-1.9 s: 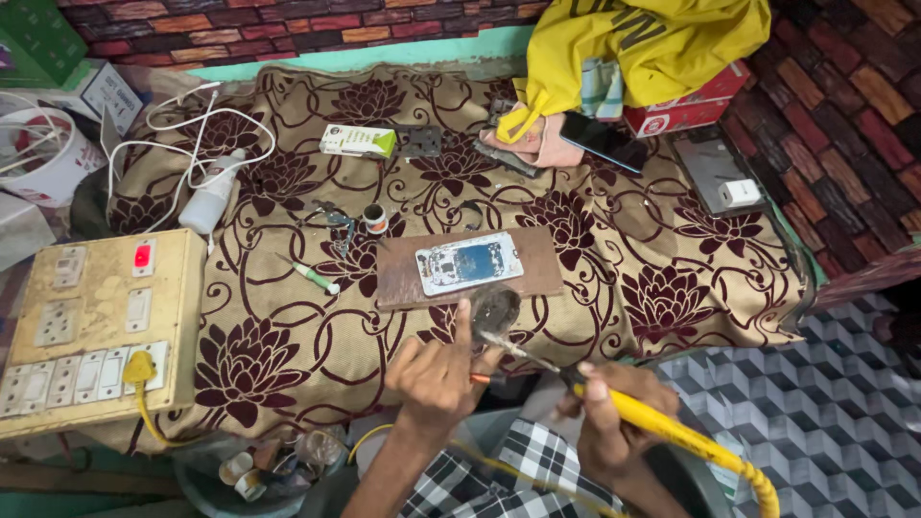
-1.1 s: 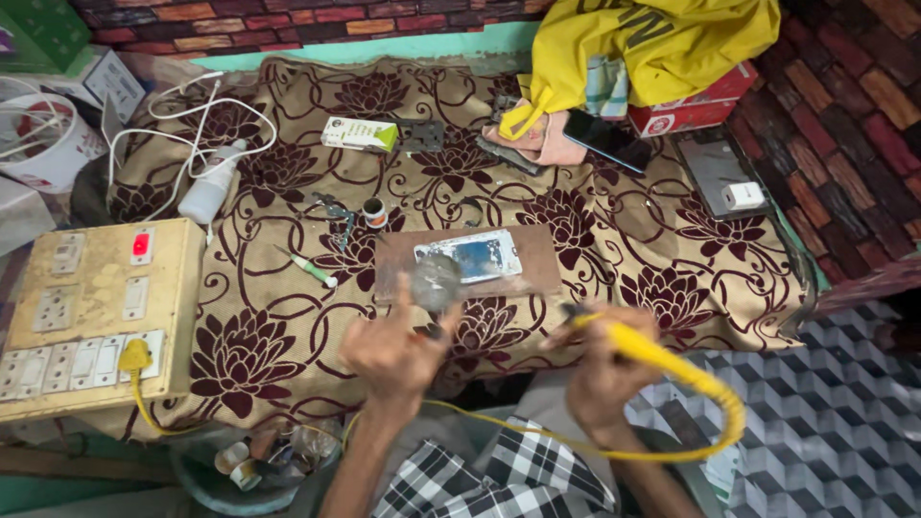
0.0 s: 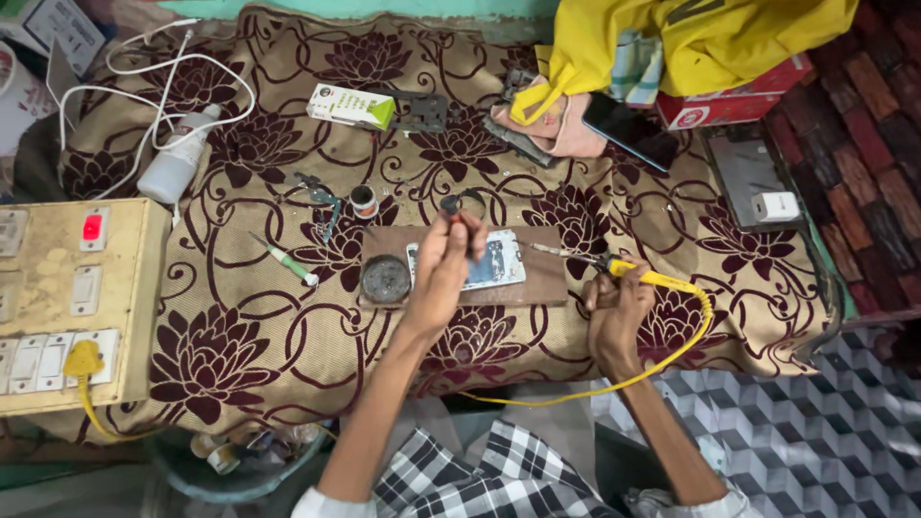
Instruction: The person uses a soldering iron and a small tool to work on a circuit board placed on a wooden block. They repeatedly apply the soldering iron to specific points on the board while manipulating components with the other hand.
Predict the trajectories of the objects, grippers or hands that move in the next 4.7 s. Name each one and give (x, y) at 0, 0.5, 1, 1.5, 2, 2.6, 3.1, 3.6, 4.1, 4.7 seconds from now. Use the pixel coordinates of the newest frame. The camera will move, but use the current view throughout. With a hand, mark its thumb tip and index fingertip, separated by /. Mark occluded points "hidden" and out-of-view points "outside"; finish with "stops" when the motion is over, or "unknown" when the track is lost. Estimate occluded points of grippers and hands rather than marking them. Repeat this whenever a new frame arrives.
yellow soldering iron: (622, 268) (623, 276) (629, 281) (623, 279) (618, 277) (609, 283) (612, 279) stops
orange and black screwdriver: (453, 216) (476, 212) (472, 196) (478, 208) (468, 212) (493, 203) (485, 215) (484, 220) (472, 218) (474, 215)
left hand: (463, 220)/(482, 225) (483, 212)/(495, 210) (477, 200)/(493, 198) (484, 210)/(501, 210) (476, 212)/(488, 210) (496, 205)/(509, 211) (487, 218)/(499, 222) (483, 226)/(499, 221) (478, 218)/(491, 214) (481, 214)/(491, 215)
right hand: (648, 268)/(626, 260) (641, 279)/(624, 267) (644, 272)/(625, 276) (642, 265)/(624, 278) (636, 267)/(613, 269) (615, 266)/(607, 281) (618, 263)/(608, 277) stops

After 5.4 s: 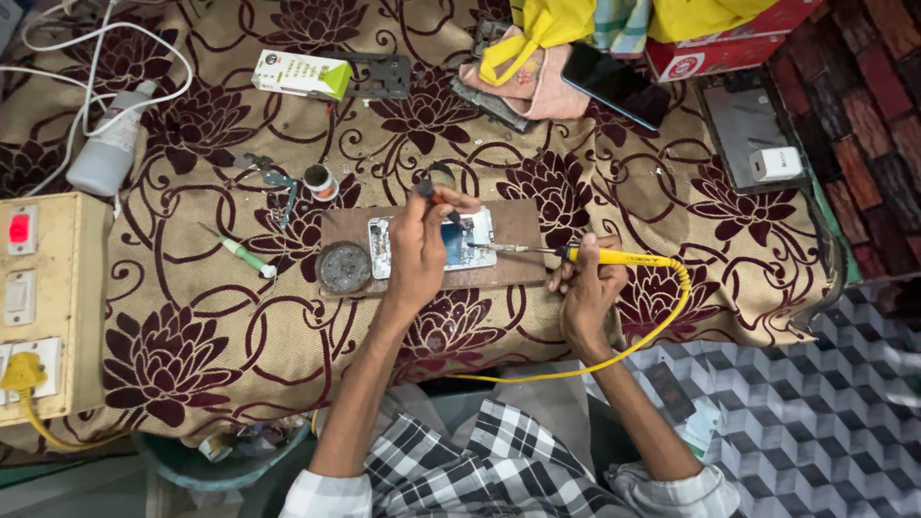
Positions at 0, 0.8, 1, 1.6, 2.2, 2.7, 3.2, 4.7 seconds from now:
orange and black screwdriver: (436, 200) (446, 203) (449, 206) (454, 207) (453, 210) (454, 210) (454, 210) (446, 200)
left hand: (441, 199)/(458, 199) (452, 204)/(468, 207) (454, 207)/(471, 214) (460, 206)/(469, 210) (460, 206)/(471, 207) (461, 211)/(473, 212) (462, 206)/(476, 211) (452, 200)/(469, 203)

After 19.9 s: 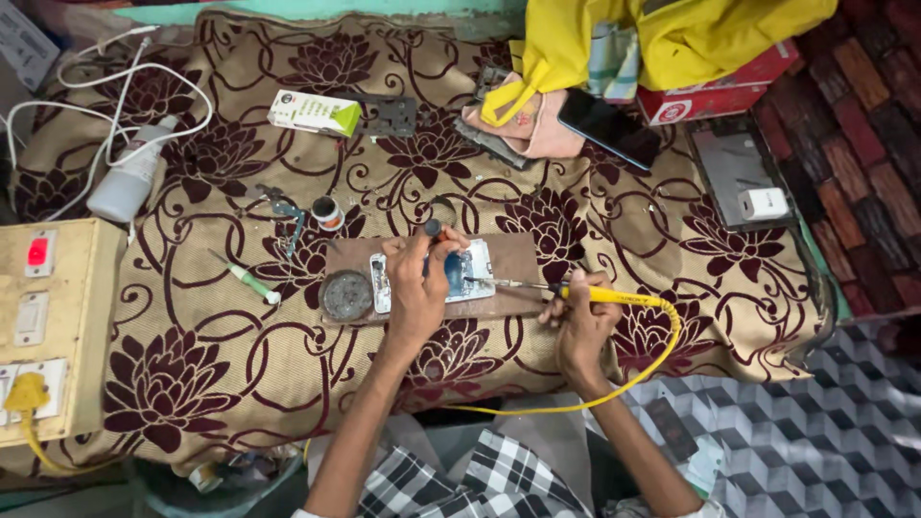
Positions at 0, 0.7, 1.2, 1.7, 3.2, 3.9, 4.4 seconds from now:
yellow soldering iron: (578, 292) (610, 288) (617, 290) (591, 288) (580, 293) (580, 285) (580, 285)
orange and black screwdriver: (439, 236) (431, 236) (424, 223) (443, 228) (446, 242) stops
left hand: (446, 238)/(457, 239) (441, 240)/(455, 237) (430, 237)/(442, 221) (447, 243)/(455, 235) stops
right hand: (580, 274)/(573, 292) (616, 274)/(599, 286) (633, 282)/(608, 284) (592, 273)/(583, 288) (576, 274)/(577, 293) (576, 272)/(570, 285) (576, 269)/(572, 284)

